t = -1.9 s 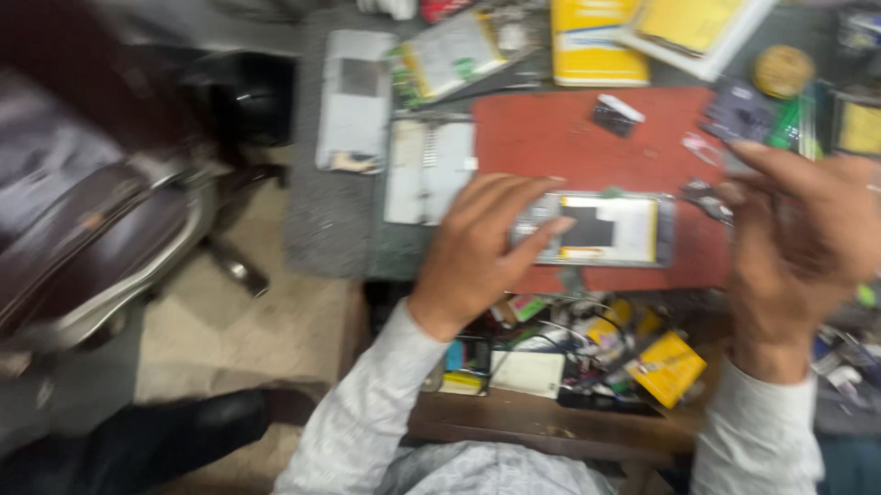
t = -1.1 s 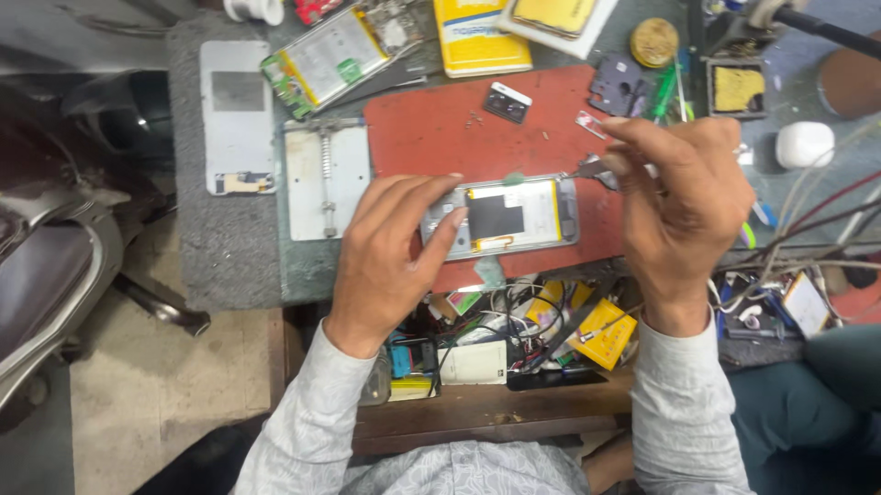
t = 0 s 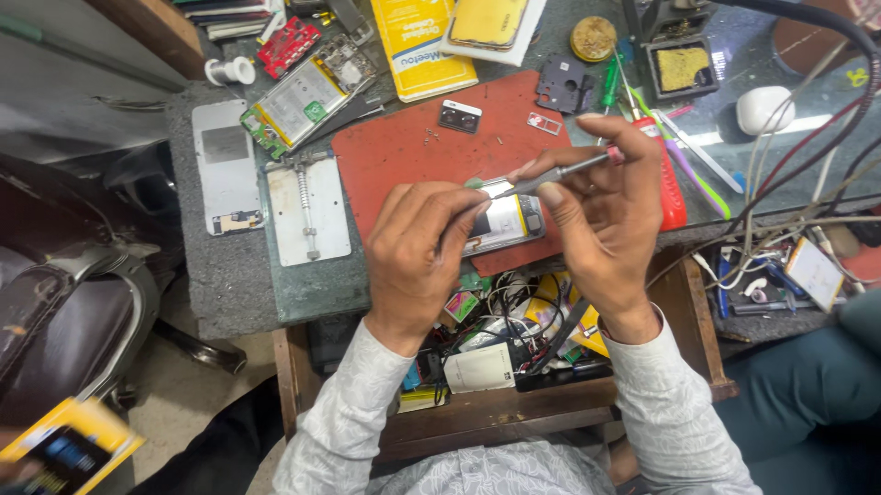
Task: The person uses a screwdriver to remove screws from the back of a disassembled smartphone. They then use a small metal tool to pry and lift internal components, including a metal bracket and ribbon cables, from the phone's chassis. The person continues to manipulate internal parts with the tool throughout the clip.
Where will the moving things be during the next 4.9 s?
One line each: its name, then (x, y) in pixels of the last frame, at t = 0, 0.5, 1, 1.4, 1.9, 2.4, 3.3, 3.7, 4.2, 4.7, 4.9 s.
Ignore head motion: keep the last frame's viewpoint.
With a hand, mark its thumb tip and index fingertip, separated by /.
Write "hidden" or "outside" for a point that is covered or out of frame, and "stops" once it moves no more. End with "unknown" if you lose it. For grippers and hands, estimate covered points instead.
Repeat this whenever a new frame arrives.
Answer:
silver precision screwdriver with red cap: (562, 172) (575, 168) (555, 185) (554, 192) (559, 182) (580, 150) (552, 151) (554, 163) (554, 162) (575, 152) (550, 169)
left hand: (473, 210)/(474, 198) (464, 208)/(457, 195) (472, 220)/(462, 212) (471, 222)/(464, 215) (478, 229)/(462, 198) (426, 188)/(427, 177) (432, 189)/(433, 178) (432, 191)/(431, 179) (434, 192)/(433, 179) (466, 215)/(457, 193) (469, 218)/(462, 196)
right hand: (545, 184)/(588, 131) (558, 176)/(609, 129) (548, 193)/(588, 160) (554, 191)/(589, 177) (557, 178)/(597, 155) (579, 154)/(605, 102) (562, 145)/(557, 103) (542, 144)/(555, 115) (557, 141)/(554, 116) (560, 148)/(610, 105) (544, 161)/(590, 125)

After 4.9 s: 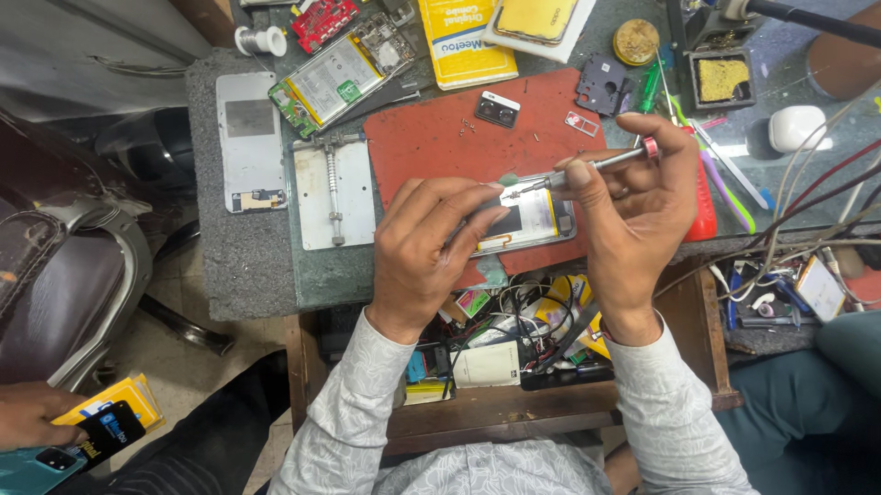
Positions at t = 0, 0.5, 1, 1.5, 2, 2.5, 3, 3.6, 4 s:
silver precision screwdriver with red cap: (581, 170) (574, 193) (571, 191) (573, 185) (566, 189) (567, 195) (576, 183) (617, 177) (609, 179)
left hand: (496, 214)/(494, 191) (488, 211)/(484, 200) (453, 195)/(448, 200) (474, 210)/(463, 198) (478, 217)/(467, 211) (479, 219)/(470, 215) (495, 229)/(470, 187) (441, 180)/(451, 163) (447, 181)/(452, 160)
right hand: (576, 162)/(625, 129) (556, 187)/(612, 167) (556, 187)/(603, 166) (563, 187)/(606, 166) (559, 191)/(600, 165) (558, 193)/(595, 186) (567, 183)/(607, 160) (621, 171)/(658, 130) (609, 176)/(636, 132)

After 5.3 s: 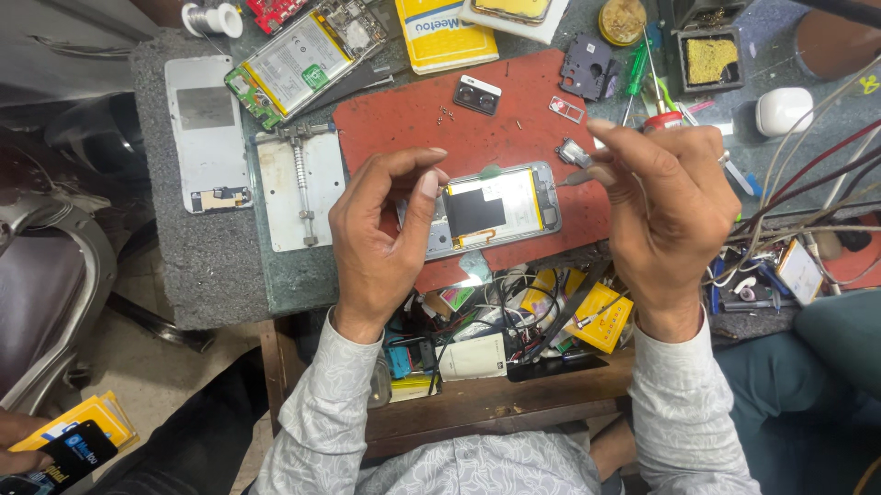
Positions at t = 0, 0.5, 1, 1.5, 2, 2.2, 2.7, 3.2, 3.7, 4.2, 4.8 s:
silver precision screwdriver with red cap: (586, 175) (568, 174) (552, 193) (550, 213) (555, 207) (560, 205) (560, 196) (559, 186) (547, 192) (541, 211) (638, 162)
left hand: (434, 176)/(437, 155) (476, 210)/(472, 187) (472, 206)/(463, 195) (469, 203)/(458, 195) (470, 208)/(466, 195) (471, 208)/(467, 195) (442, 196)/(440, 200) (463, 212)/(456, 199) (469, 220)/(452, 211) (464, 223)/(453, 215) (462, 200)/(440, 188)
right hand: (594, 162)/(605, 127) (559, 170)/(615, 135) (542, 194)/(596, 170) (533, 216)/(591, 195) (539, 209)/(599, 187) (543, 207)/(600, 185) (545, 195)/(596, 171) (557, 187)/(597, 158) (549, 191)/(582, 169) (549, 201)/(572, 195) (620, 159)/(688, 119)

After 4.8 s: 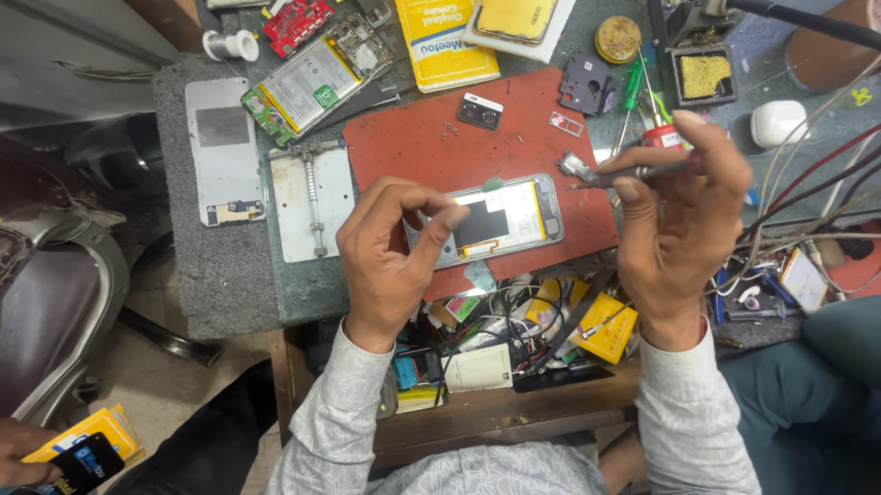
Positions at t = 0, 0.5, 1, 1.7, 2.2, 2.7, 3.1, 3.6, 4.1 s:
silver precision screwdriver with red cap: (636, 173) (596, 175) (587, 181) (578, 174) (601, 163) (566, 188) (555, 210) (561, 191) (560, 192)
left hand: (466, 211)/(444, 200) (427, 189)/(442, 178) (434, 189)/(445, 174) (432, 191)/(442, 177) (485, 222)/(477, 190) (480, 218)/(476, 202) (468, 217)/(469, 202) (458, 215)/(457, 203) (460, 218)/(457, 203)
right hand: (619, 170)/(683, 132) (591, 174)/(632, 130) (583, 166)/(599, 139) (593, 174)/(584, 127) (582, 167)/(640, 114) (550, 188)/(609, 158) (537, 214)/(599, 192) (549, 193)/(596, 180) (551, 193)/(598, 183)

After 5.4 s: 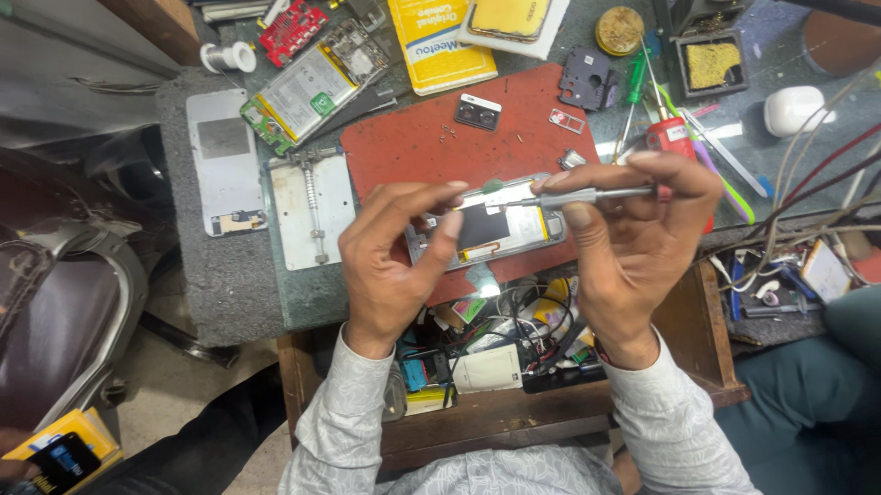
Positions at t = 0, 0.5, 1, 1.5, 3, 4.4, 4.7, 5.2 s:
silver precision screwdriver with red cap: (581, 197) (621, 203) (606, 199) (597, 206) (582, 200) (563, 209) (576, 204) (568, 213)
left hand: (453, 216)/(454, 193) (432, 195)/(444, 182) (435, 195)/(446, 184) (435, 195)/(446, 184) (494, 236)/(498, 213) (472, 231)/(460, 226) (459, 221)/(451, 221) (475, 245)/(467, 233)
right hand: (571, 198)/(639, 164) (608, 204)/(655, 167) (600, 198)/(637, 150) (588, 188)/(602, 164) (569, 213)/(623, 160) (551, 219)/(598, 168) (568, 211)/(614, 165) (561, 222)/(608, 186)

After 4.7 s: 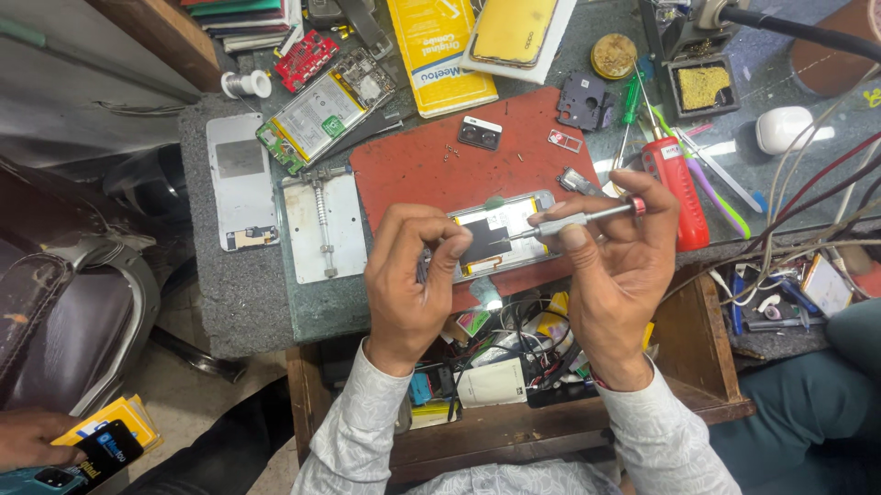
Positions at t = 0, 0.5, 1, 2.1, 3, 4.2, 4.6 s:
silver precision screwdriver with red cap: (575, 220) (568, 228) (570, 230) (610, 243) (602, 251) (620, 224) (608, 227)
left hand: (463, 236)/(454, 236) (478, 259)/(470, 248) (478, 255)/(470, 244) (461, 225)/(445, 232) (459, 223)/(448, 232) (519, 265)/(512, 239) (515, 266)/(515, 245)
right hand: (567, 227)/(612, 182) (560, 237)/(606, 202) (564, 238)/(605, 212) (601, 245)/(634, 203) (595, 243)/(612, 218) (595, 223)/(663, 187) (572, 225)/(645, 183)

